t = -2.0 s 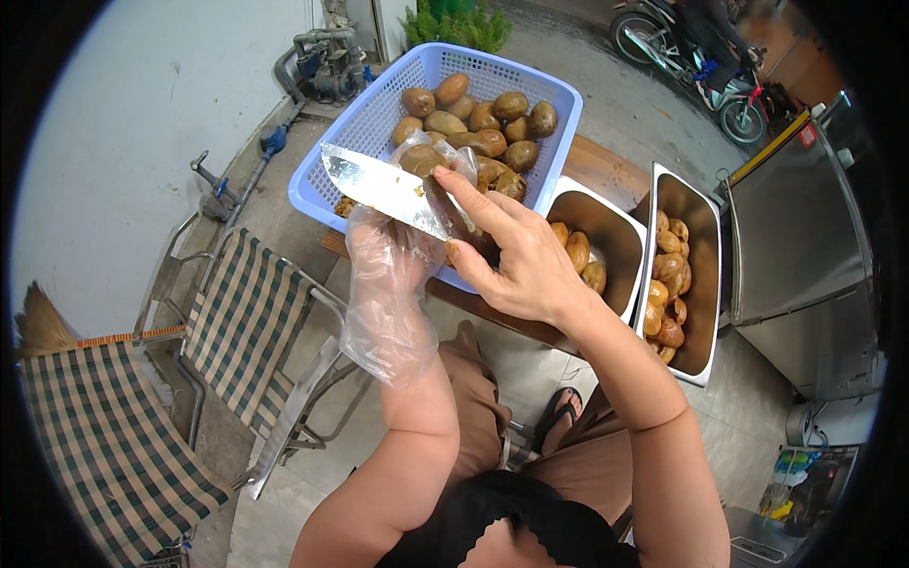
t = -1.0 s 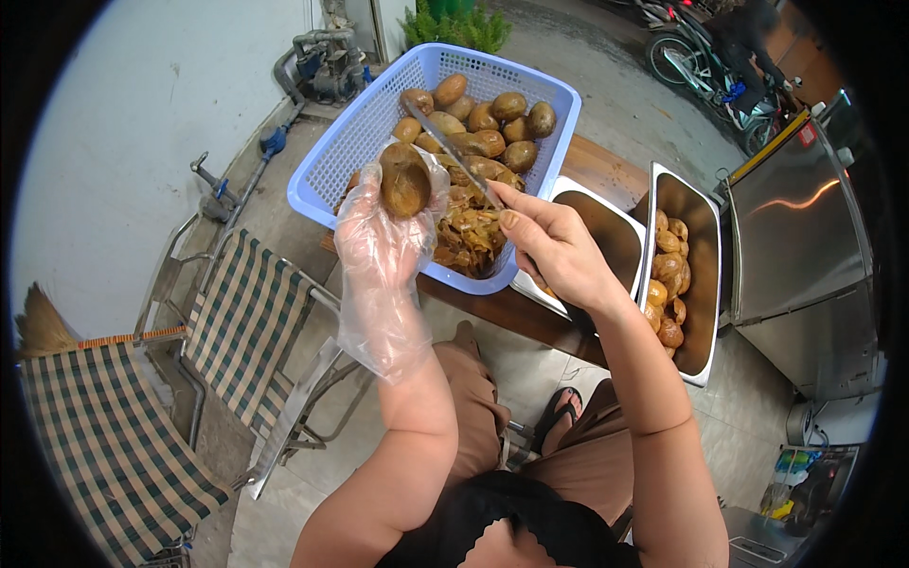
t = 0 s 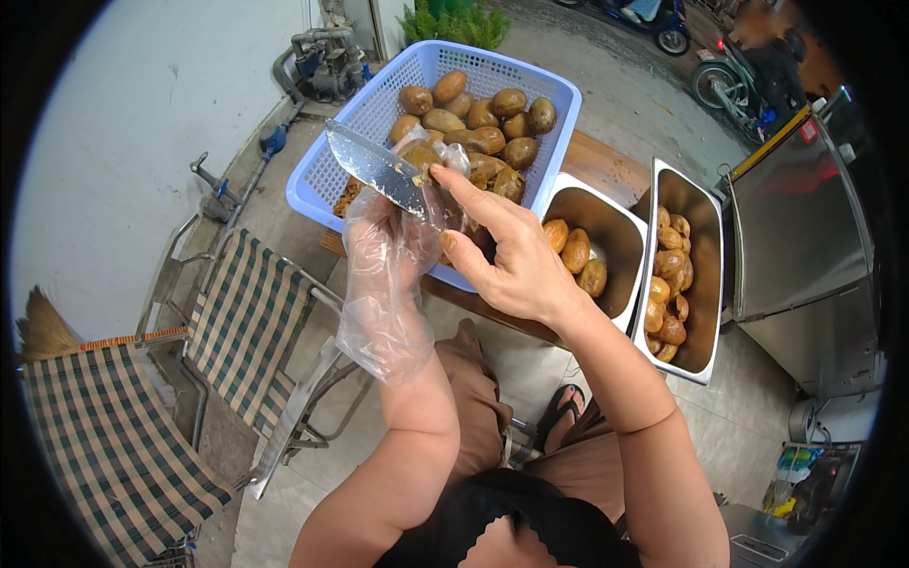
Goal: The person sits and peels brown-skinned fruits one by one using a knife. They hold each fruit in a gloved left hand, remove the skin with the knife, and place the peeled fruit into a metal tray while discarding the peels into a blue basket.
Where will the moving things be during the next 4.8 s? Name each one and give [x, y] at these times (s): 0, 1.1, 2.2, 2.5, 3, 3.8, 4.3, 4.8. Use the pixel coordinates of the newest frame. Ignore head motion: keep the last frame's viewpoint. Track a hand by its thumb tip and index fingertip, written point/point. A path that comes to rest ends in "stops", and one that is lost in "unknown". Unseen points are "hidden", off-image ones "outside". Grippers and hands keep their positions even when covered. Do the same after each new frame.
black-handled knife: [422, 202] [486, 187] [454, 182] [457, 173] [437, 199] [489, 209] [439, 210] [442, 200]
oval brown fruit: [418, 166] [402, 180] [417, 190] [423, 192] [422, 185] [413, 187] [422, 188] [427, 195]
left hand: [377, 182]/[403, 160] [359, 173]/[393, 149] [377, 176]/[404, 144] [385, 172]/[409, 141] [383, 176]/[404, 139] [385, 177]/[399, 141] [394, 180]/[413, 146] [396, 179]/[413, 147]
right hand: [449, 242]/[443, 171] [504, 216]/[489, 189] [472, 224]/[465, 167] [480, 216]/[472, 159] [463, 239]/[455, 170] [504, 225]/[489, 174] [461, 248]/[453, 175] [468, 240]/[455, 179]

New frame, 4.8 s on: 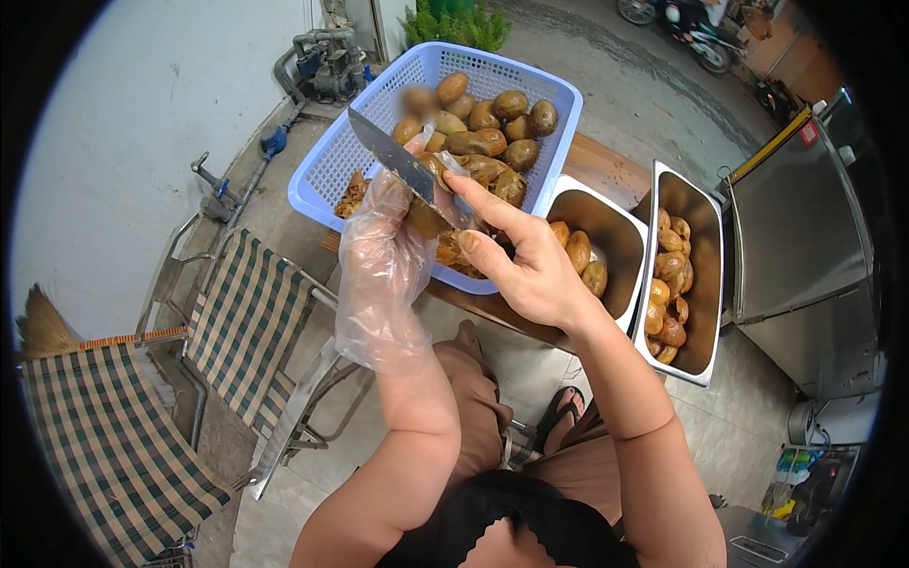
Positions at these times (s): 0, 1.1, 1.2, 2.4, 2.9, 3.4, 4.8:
black-handled knife: [443, 202] [497, 180] [500, 175] [431, 195] [489, 177] [497, 173] [419, 221]
oval brown fruit: [428, 196] [423, 207] [419, 208] [398, 178] [422, 180] [411, 189] [408, 172]
left hand: [397, 180]/[413, 148] [382, 198]/[424, 156] [376, 201]/[423, 156] [374, 181]/[384, 141] [386, 179]/[409, 138] [370, 182]/[401, 145] [364, 172]/[390, 146]
right hand: [468, 241]/[455, 181] [505, 187]/[485, 151] [510, 186]/[490, 150] [442, 225]/[430, 177] [496, 192]/[478, 149] [506, 188]/[490, 146] [448, 256]/[444, 171]

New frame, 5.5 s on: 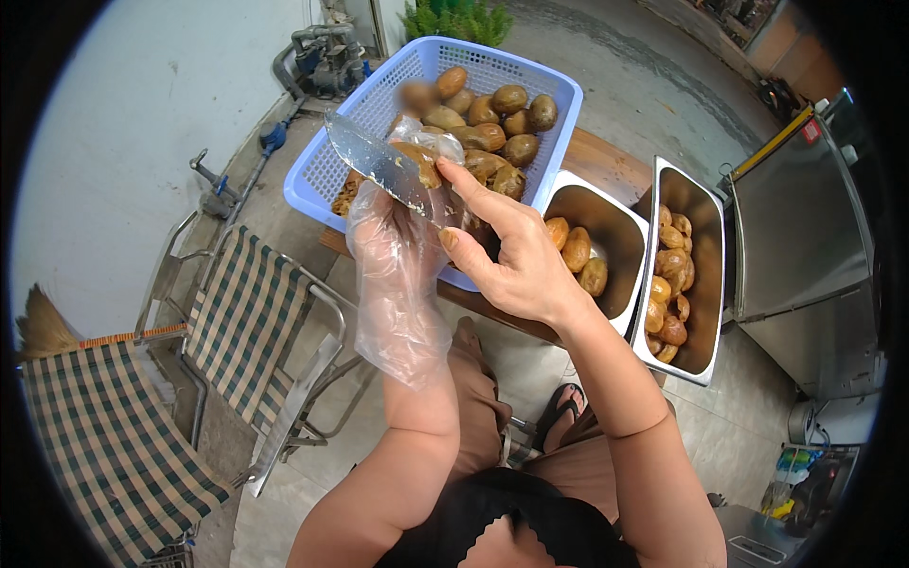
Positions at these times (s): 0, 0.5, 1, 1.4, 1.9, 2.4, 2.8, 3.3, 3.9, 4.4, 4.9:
black-handled knife: [422, 202] [483, 185] [469, 181] [530, 173] [418, 216] [426, 192] [487, 168] [522, 145] [455, 219] [475, 187] [501, 165]
oval brown fruit: [413, 170] [413, 178] [434, 186] [413, 181] [410, 169] [415, 171] [425, 181] [428, 203] [420, 194] [429, 217] [432, 219]
left hand: [371, 170]/[400, 142] [361, 171]/[401, 138] [388, 166]/[421, 146] [361, 165]/[412, 140] [378, 173]/[402, 151] [374, 172]/[400, 143] [380, 166]/[413, 138] [388, 179]/[440, 149] [381, 187]/[423, 149] [396, 175]/[436, 159] [394, 166]/[439, 152]
right hand: [451, 239]/[447, 167] [490, 207]/[467, 164] [490, 208]/[466, 164] [536, 180]/[516, 148] [445, 252]/[442, 168] [455, 242]/[449, 177] [498, 207]/[488, 160] [529, 179]/[521, 132] [484, 243]/[465, 173] [499, 223]/[473, 171] [514, 201]/[500, 156]

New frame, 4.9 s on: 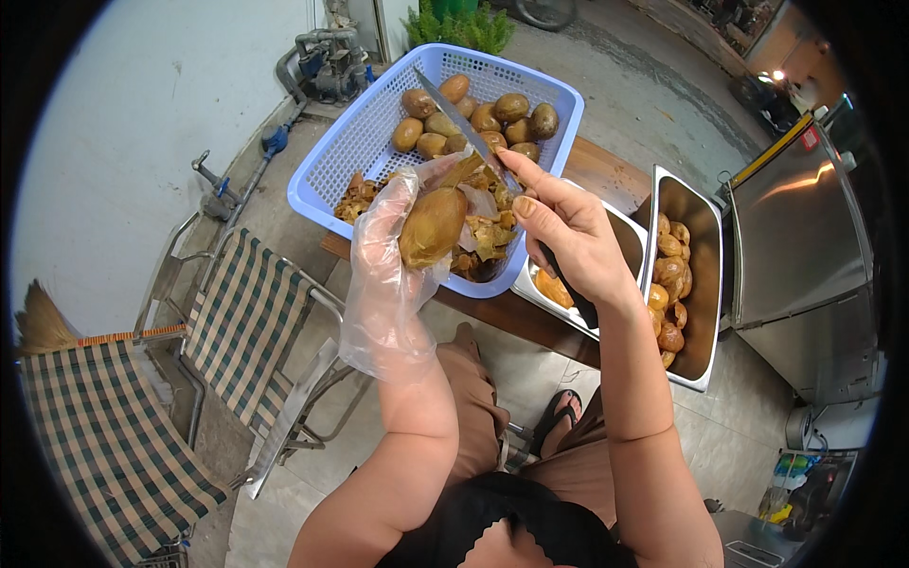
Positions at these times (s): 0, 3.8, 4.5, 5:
black-handled knife: [501, 173] [437, 216] [452, 207] [503, 191]
oval brown fruit: [433, 226] hidden hidden [399, 188]
right hand: [514, 209]/[500, 165] [459, 253]/[450, 191] [472, 239]/[456, 196] [511, 211]/[494, 176]

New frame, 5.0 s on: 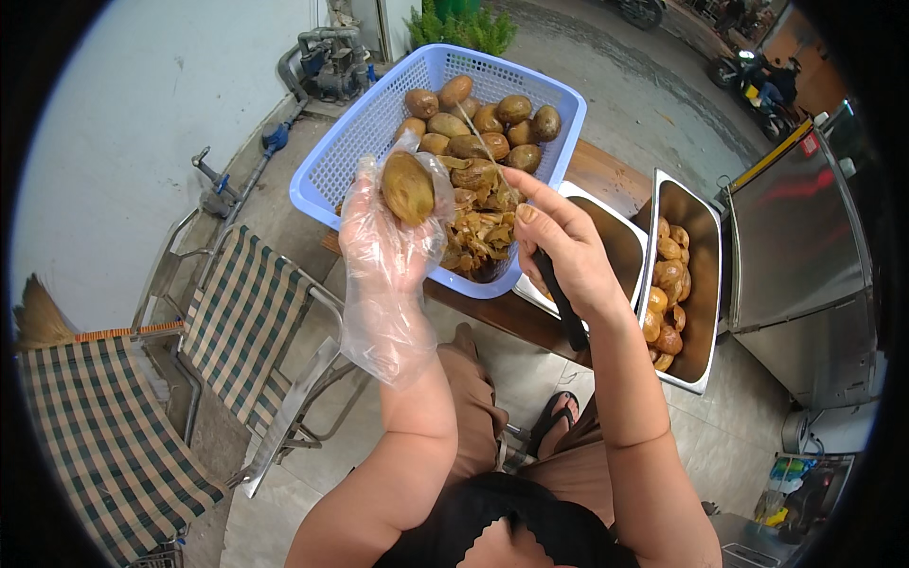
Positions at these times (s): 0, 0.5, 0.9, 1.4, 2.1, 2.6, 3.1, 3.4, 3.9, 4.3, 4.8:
black-handled knife: [511, 193] [501, 209] [479, 192] [443, 223] [464, 209] [508, 169] [518, 206] [510, 206] [465, 206] [497, 194] [518, 192]
oval brown fruit: [408, 187] [413, 180] [420, 185] [436, 172] [448, 186] [448, 194] [435, 183] [445, 188] [451, 189] [446, 200] [406, 184]
left hand: [364, 168]/[402, 147] [369, 168]/[408, 149] [373, 174]/[415, 151] [395, 184]/[427, 158] [402, 180]/[434, 158] [416, 174]/[445, 156] [395, 172]/[418, 148] [420, 176]/[436, 151] [429, 188]/[437, 157] [423, 192]/[438, 159] [366, 180]/[407, 151]
right hand: [519, 212]/[502, 178] [511, 224]/[500, 196] [494, 239]/[485, 186] [457, 260]/[457, 179] [478, 242]/[467, 189] [522, 203]/[509, 159] [524, 220]/[510, 200] [515, 225]/[509, 209] [480, 242]/[475, 175] [508, 220]/[488, 177] [527, 216]/[507, 182]

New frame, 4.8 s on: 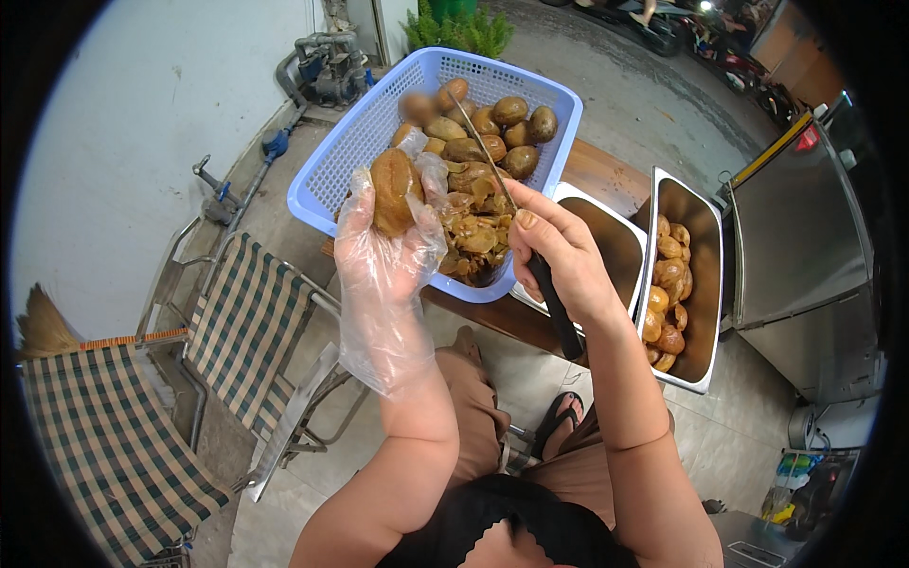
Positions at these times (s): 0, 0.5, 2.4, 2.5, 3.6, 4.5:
black-handled knife: [508, 196] [426, 219] [445, 204] [452, 201] [708, 267] [756, 324]
oval brown fruit: [395, 192] [407, 185] [412, 211] [413, 208] [433, 191] [604, 257]
left hand: [355, 189]/[395, 158] [376, 191]/[394, 164] [374, 195]/[404, 166] [376, 194]/[404, 165] [397, 175]/[431, 154] [538, 161]/[526, 138]
right hand: [517, 220]/[497, 186] [452, 253]/[442, 184] [461, 242]/[451, 193] [467, 235]/[455, 187] [729, 257]/[695, 242] [775, 324]/[760, 282]

